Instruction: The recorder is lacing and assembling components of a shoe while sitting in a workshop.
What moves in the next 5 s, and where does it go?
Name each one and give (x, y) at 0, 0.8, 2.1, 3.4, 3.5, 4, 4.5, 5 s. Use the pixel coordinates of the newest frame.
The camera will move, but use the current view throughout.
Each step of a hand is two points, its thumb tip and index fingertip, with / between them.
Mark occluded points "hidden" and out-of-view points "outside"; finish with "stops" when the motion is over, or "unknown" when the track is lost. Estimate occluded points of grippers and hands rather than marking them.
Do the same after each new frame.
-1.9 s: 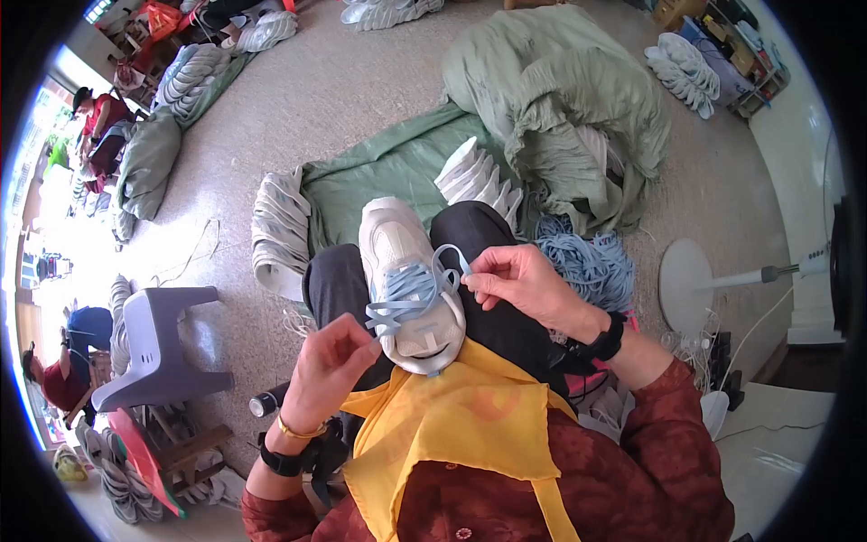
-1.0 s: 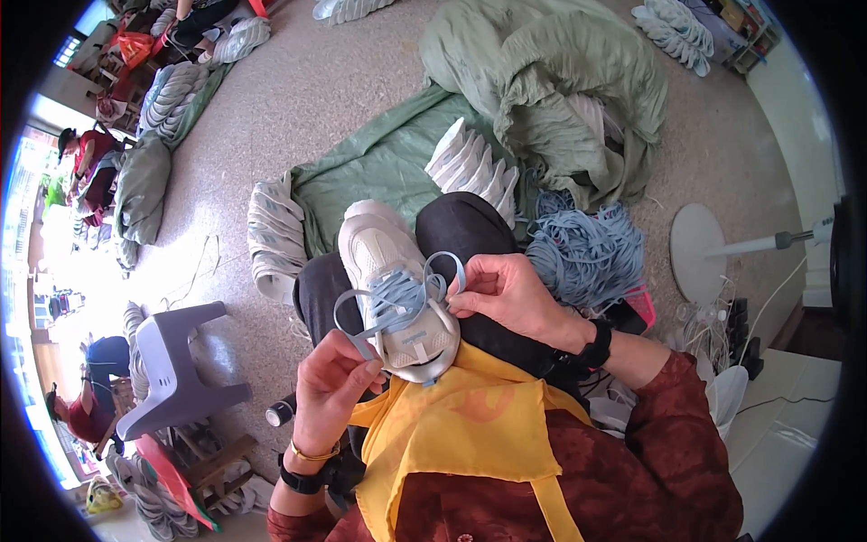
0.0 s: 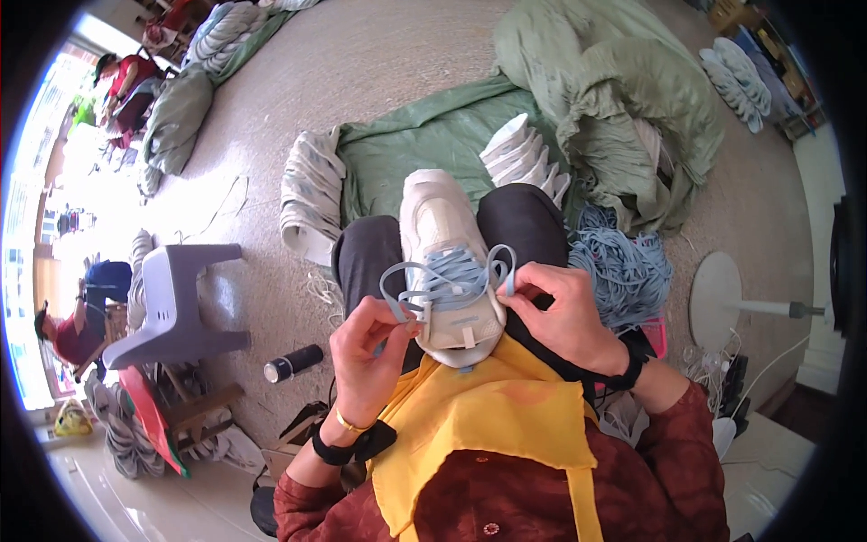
left hand: (407, 326)/(402, 323) (411, 327)/(410, 323) (432, 333)/(418, 323) (418, 325)/(408, 323) (418, 325)/(409, 324) (418, 320)/(405, 320) (421, 323)/(406, 318) (412, 325)/(396, 321)
right hand: (506, 292)/(511, 287) (512, 293)/(512, 287) (516, 299)/(529, 291) (464, 339)/(465, 337) (459, 329)/(458, 322) (462, 336)/(469, 335) (507, 327)/(519, 313) (492, 313)/(502, 305)

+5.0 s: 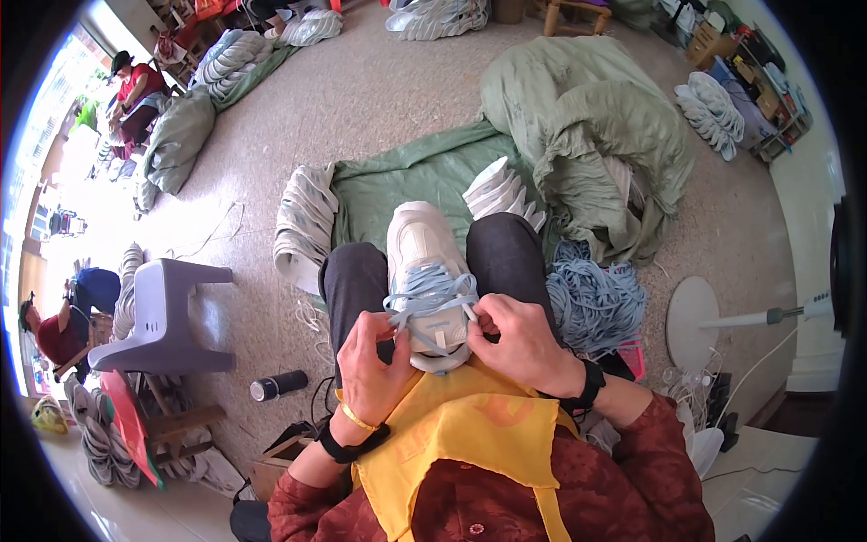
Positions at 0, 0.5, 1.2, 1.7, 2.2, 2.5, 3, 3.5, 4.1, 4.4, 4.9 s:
nested white laced shoe uppers: (428, 285) (421, 281) (402, 283) (407, 286) (405, 283) (401, 280) (382, 265) (360, 233) (375, 174) (425, 144) (483, 152)
light blue shoelace: (429, 293) (402, 288) (341, 280) (365, 283) (357, 285) (348, 275) (325, 257) (296, 242) hidden hidden hidden
left hand: (400, 335)/(387, 329) (428, 370)/(417, 355) (381, 362)/(355, 352) (405, 372)/(384, 356) (406, 363)/(384, 347) (395, 352)/(373, 334) (378, 339)/(351, 322) (362, 319)/(333, 307) (353, 231)/(335, 223) (362, 232)/(349, 225) (372, 230)/(367, 231)
right hand: (473, 324)/(482, 316) (447, 309)/(458, 301) (464, 326)/(474, 297) (455, 316)/(468, 280) (451, 306)/(454, 289) (437, 304)/(429, 283) (424, 289)/(405, 267) (402, 280)/(387, 246) (382, 249)/(395, 183) (427, 180)/(430, 146) (481, 176)/(469, 162)

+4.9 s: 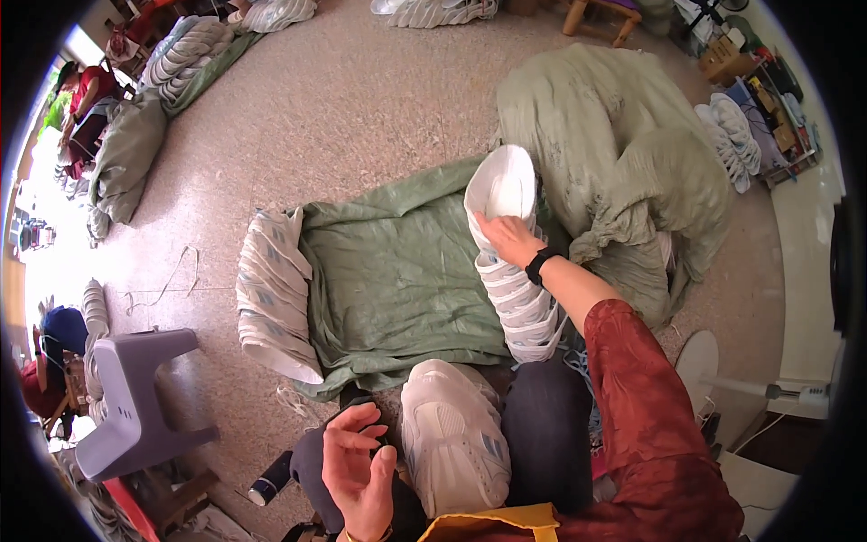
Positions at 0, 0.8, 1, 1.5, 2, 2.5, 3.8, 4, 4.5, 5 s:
nested white laced shoe uppers: (501, 201) (497, 223) (497, 223) (493, 222) (492, 232) stops
white shoe upper: (454, 440) (454, 440) (454, 440) (454, 440) (454, 440) (451, 409) (456, 408) (457, 417) (442, 425) (443, 427)
left hand: (390, 446)/(380, 438) (411, 431)/(400, 428) (415, 431)/(404, 429) (413, 437)/(403, 432) (395, 425)/(387, 425) (413, 443)/(403, 442) (446, 452)/(425, 441) (449, 470)/(435, 459) (435, 481)/(425, 473) (433, 479)/(421, 474)
right hand: (498, 235)/(483, 216) (477, 265)/(478, 258) (466, 256)/(467, 250) (459, 254)/(458, 244) (469, 307)/(452, 284) (483, 483)/(487, 408) (500, 479)/(503, 431) (499, 484)/(505, 449) (487, 490)/(495, 461) (590, 402)/(593, 389)

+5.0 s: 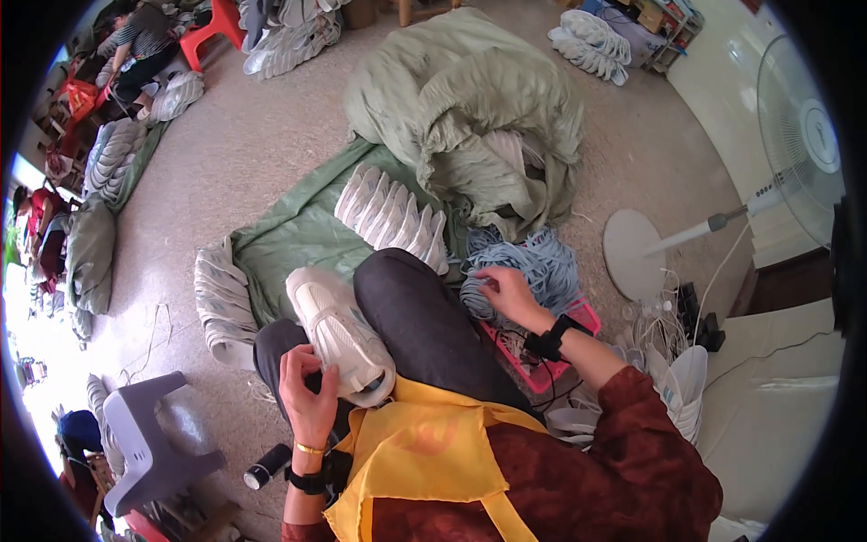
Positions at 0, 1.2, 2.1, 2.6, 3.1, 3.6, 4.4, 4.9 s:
light blue shoelace: (482, 280) (517, 236) (426, 408) (397, 348) (418, 335) (367, 395) (408, 365) (375, 382)
left hand: (332, 369)/(316, 362) (329, 373)/(313, 366) (394, 430)/(396, 436) (258, 434)/(284, 458) (221, 415)/(242, 437) (342, 407)/(351, 422) (383, 386)/(379, 391) (376, 390)/(372, 393)
right hand: (478, 287)/(475, 275) (523, 232)/(522, 235) (455, 384)/(456, 385) (558, 227)/(560, 229) (629, 224)/(629, 224) (392, 368)/(374, 359) (437, 344)/(420, 329) (384, 386)/(379, 381)

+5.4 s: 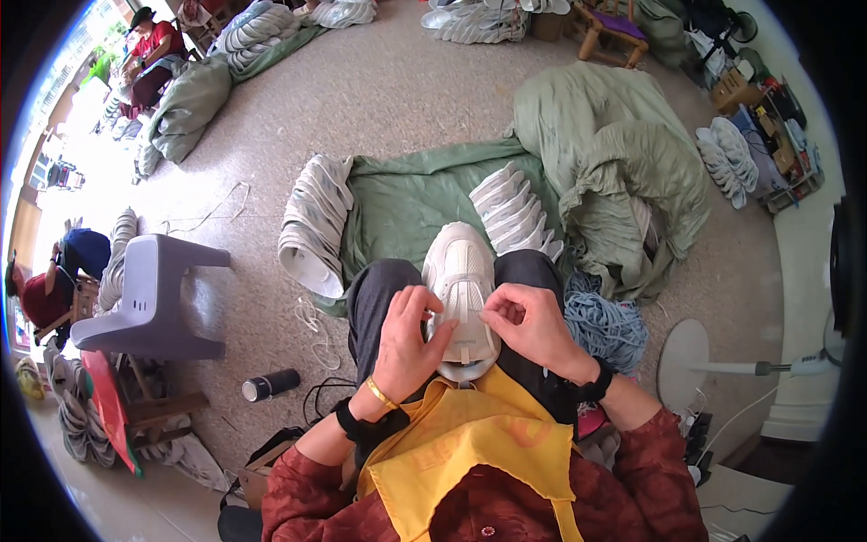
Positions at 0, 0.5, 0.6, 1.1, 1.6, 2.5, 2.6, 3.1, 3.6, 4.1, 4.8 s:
light blue shoelace: (474, 313) (469, 285) (470, 284) (461, 281) (473, 283) (461, 278) (463, 278) (461, 277) (469, 277) (473, 279) (453, 289)
left hand: (449, 323)/(437, 309) (456, 291)/(438, 271) (457, 291)/(440, 271) (456, 291)/(442, 275) (464, 291)/(450, 275) (453, 285)/(442, 274) (454, 285)/(442, 275) (455, 286)/(445, 273) (454, 284)/(451, 275) (452, 287)/(451, 278) (406, 303)/(400, 293)
right hand: (484, 313)/(491, 311) (483, 287)/(491, 286) (483, 287)/(490, 287) (477, 288)/(482, 291) (485, 290)/(489, 293) (475, 284)/(479, 282) (477, 284)/(480, 281) (473, 279)/(482, 277) (478, 282)/(491, 280) (486, 285)/(494, 278) (501, 291)/(498, 280)

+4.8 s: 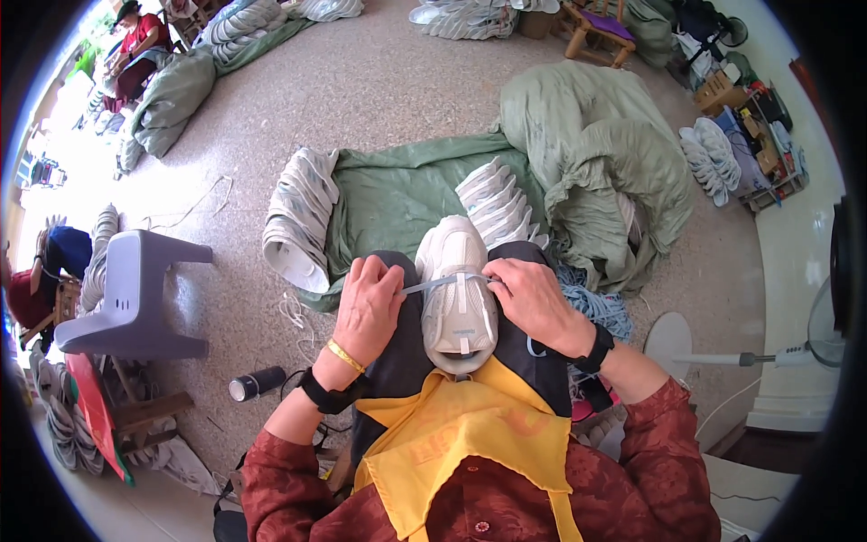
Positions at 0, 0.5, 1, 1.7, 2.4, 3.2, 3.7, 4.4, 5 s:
light blue shoelace: (447, 280) (455, 279) (458, 278) (455, 278) (469, 276) (449, 279) stops
left hand: (400, 295)/(394, 285) (393, 290)/(392, 281) (349, 280)/(346, 282) (118, 320)/(118, 322) (86, 337)/(85, 334) (97, 324)/(96, 323) (99, 294)/(100, 298) (406, 345)/(400, 344) (424, 280)/(418, 278)
right hand: (494, 282)/(491, 271) (525, 285)/(519, 279) (591, 272)/(587, 265) (650, 270)/(644, 260) (716, 304)/(713, 296) (725, 330)/(726, 328) (724, 324)/(722, 326) (502, 301)/(500, 294) (484, 269)/(477, 246)

